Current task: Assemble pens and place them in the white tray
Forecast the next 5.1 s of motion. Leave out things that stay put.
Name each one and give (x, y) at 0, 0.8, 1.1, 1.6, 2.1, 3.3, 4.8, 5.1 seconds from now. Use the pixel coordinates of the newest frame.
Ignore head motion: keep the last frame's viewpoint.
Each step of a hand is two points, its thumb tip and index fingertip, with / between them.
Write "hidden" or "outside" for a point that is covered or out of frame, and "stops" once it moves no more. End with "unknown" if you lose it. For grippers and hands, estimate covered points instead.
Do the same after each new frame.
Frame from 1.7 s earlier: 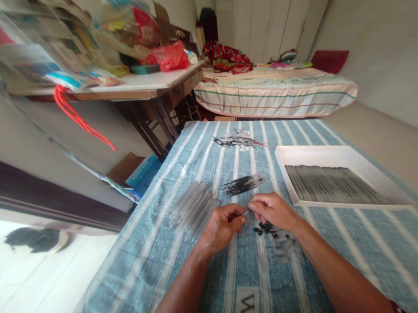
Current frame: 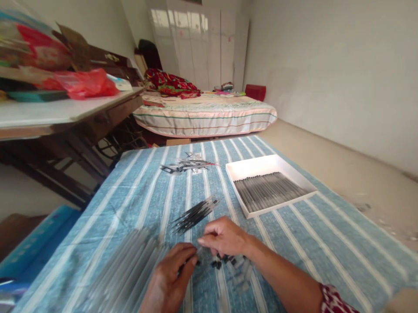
translucent grey pen: (195, 252) (165, 270) (165, 267) (158, 261) (160, 261) (168, 260) (279, 187) (279, 188)
translucent grey pen cap: hidden hidden hidden (204, 251) (194, 258) (196, 258) hidden hidden
left hand: (198, 259)/(202, 257) (171, 250)/(170, 257) (166, 248)/(165, 254) (153, 252)/(151, 253) (149, 254)/(147, 256) (159, 252)/(156, 255) (187, 244)/(183, 245) (185, 246)/(179, 245)
right hand: (199, 243)/(210, 250) (213, 229)/(217, 235) (220, 253)/(220, 257) (207, 248)/(207, 248) (200, 256)/(203, 253) (194, 261)/(198, 259) (276, 190)/(278, 193) (276, 189)/(282, 196)

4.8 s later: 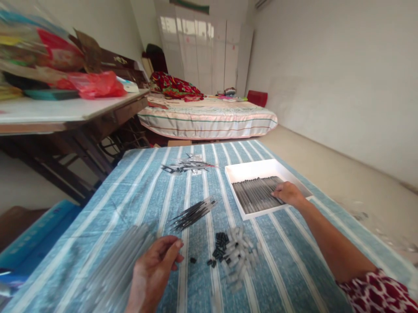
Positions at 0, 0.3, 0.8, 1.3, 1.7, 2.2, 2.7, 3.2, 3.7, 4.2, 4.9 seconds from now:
translucent grey pen: hidden hidden hidden hidden hidden hidden (178, 265) (177, 267) (171, 252) (184, 250) (190, 254)
black ink refill: hidden hidden hidden hidden hidden hidden (199, 240) (187, 248) hidden hidden hidden
left hand: (185, 240)/(181, 241) (182, 242)/(177, 241) (144, 246)/(143, 246) (161, 265)/(162, 268) (164, 268)/(166, 271) (175, 268)/(177, 270) (180, 264)/(181, 269) (187, 262)/(188, 266) (176, 251)/(175, 250) (187, 256)/(184, 256) (191, 258)/(190, 261)
right hand: (273, 193)/(276, 197) (273, 192)/(279, 199) (272, 193)/(277, 198) (216, 223)/(220, 230) (208, 224)/(207, 229) (211, 230)/(213, 234) (213, 229)/(211, 233) (200, 242)/(200, 246) (194, 269)/(197, 269) (198, 236)/(200, 233) (194, 244)/(196, 242)

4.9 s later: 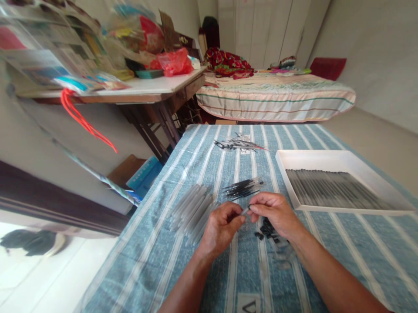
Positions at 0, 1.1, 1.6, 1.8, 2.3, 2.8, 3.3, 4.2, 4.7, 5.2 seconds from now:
translucent grey pen: (243, 214) (244, 215) (244, 217) (243, 216) (244, 216) (246, 218) (246, 220) (237, 206) (234, 207) (233, 205)
left hand: (243, 217)/(241, 219) (242, 219)/(240, 223) (244, 220)/(241, 224) (244, 220)/(241, 224) (245, 220)/(242, 224) (246, 222)/(244, 225) (247, 225)/(245, 227) (238, 210)/(234, 212) stops
right hand: (250, 208)/(250, 206) (249, 213)/(249, 212) (247, 211)/(257, 221) (246, 213)/(254, 219) (247, 216)/(255, 217) (247, 215)/(258, 220) (250, 216)/(260, 224) (271, 200)/(272, 203) (280, 219)/(280, 217) (279, 217)/(277, 220)

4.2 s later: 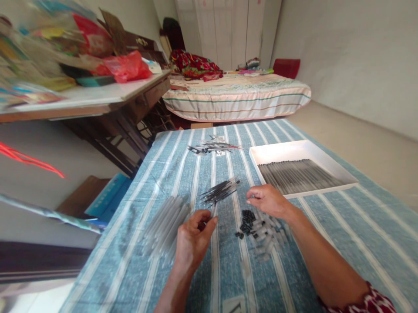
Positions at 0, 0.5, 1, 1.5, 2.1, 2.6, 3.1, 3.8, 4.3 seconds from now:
translucent grey pen: (214, 214) (211, 216) (209, 214) (200, 217) (208, 219) (207, 217) (208, 217) (209, 215) (297, 163)
translucent grey pen cap: hidden hidden hidden (231, 228) (229, 228) (226, 222) (224, 221) hidden hidden
left hand: (215, 219)/(212, 221) (216, 218)/(211, 221) (215, 218)/(212, 221) (196, 211)/(194, 213) (203, 212)/(202, 214) (198, 210)/(198, 210) (202, 212)/(200, 214) (209, 211)/(209, 213) (229, 219)/(227, 217)
right hand: (248, 200)/(249, 203) (258, 217)/(259, 215) (256, 216)/(255, 218) (239, 232)/(238, 234) (237, 232)/(236, 234) (226, 226)/(226, 231) (226, 224)/(228, 230) (216, 227)/(222, 227) (300, 170)/(304, 174)

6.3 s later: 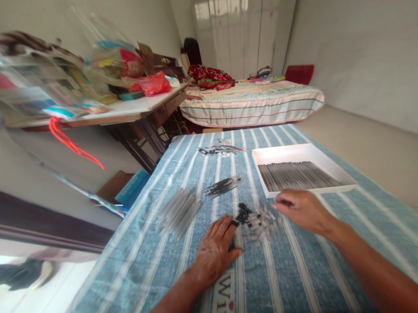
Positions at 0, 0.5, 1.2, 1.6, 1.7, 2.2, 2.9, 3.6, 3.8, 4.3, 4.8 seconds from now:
pile of black pen end plugs: (242, 214) (243, 215) (241, 207) (241, 208) (240, 208) (233, 209) stops
pile of translucent grey pen caps: (262, 223) (254, 230) (245, 221) (244, 221) (241, 220) (229, 214) (225, 219) stops
left hand: (239, 252)/(237, 227) (242, 244)/(241, 224) (242, 229)/(239, 211) (245, 240)/(243, 215) (241, 236)/(241, 215) (195, 214)/(197, 216) (212, 209)/(213, 213) (214, 210)/(219, 204) stops
right hand: (276, 202)/(278, 206) (254, 249)/(249, 213) (249, 229)/(242, 210) (254, 232)/(248, 221) (254, 232)/(248, 221) (247, 222)/(242, 218) (239, 226)/(235, 224) (235, 207)/(232, 208) (229, 214)/(229, 215) (235, 191)/(234, 194) (236, 193)/(236, 197)

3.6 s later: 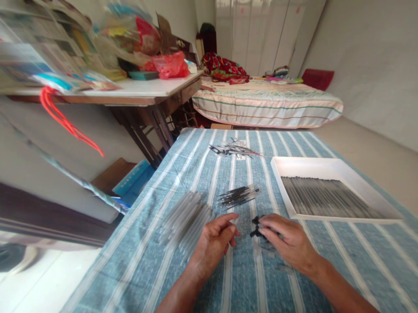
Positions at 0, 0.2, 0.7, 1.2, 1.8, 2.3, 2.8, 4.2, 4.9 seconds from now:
translucent grey pen: (230, 224) (229, 224) (226, 222) (227, 222) (230, 224) (230, 224) (226, 221) (242, 235) (244, 237)
black ink refill: hidden hidden hidden (245, 208) (241, 217) hidden hidden hidden hidden
left hand: (236, 228)/(239, 218) (234, 226)/(238, 216) (231, 226)/(235, 217) (231, 227)/(235, 218) (234, 228)/(238, 221) (237, 229)/(241, 235) (233, 225)/(236, 216) (247, 242)/(252, 234) (248, 243)/(255, 239)
right hand: (263, 229)/(258, 228) (253, 235)/(251, 235) (254, 202)/(251, 206) (256, 206)/(256, 210) (256, 211)/(252, 214) (240, 221)/(242, 225) (258, 234)/(257, 241) (254, 232)/(258, 242) (253, 237)/(252, 240)

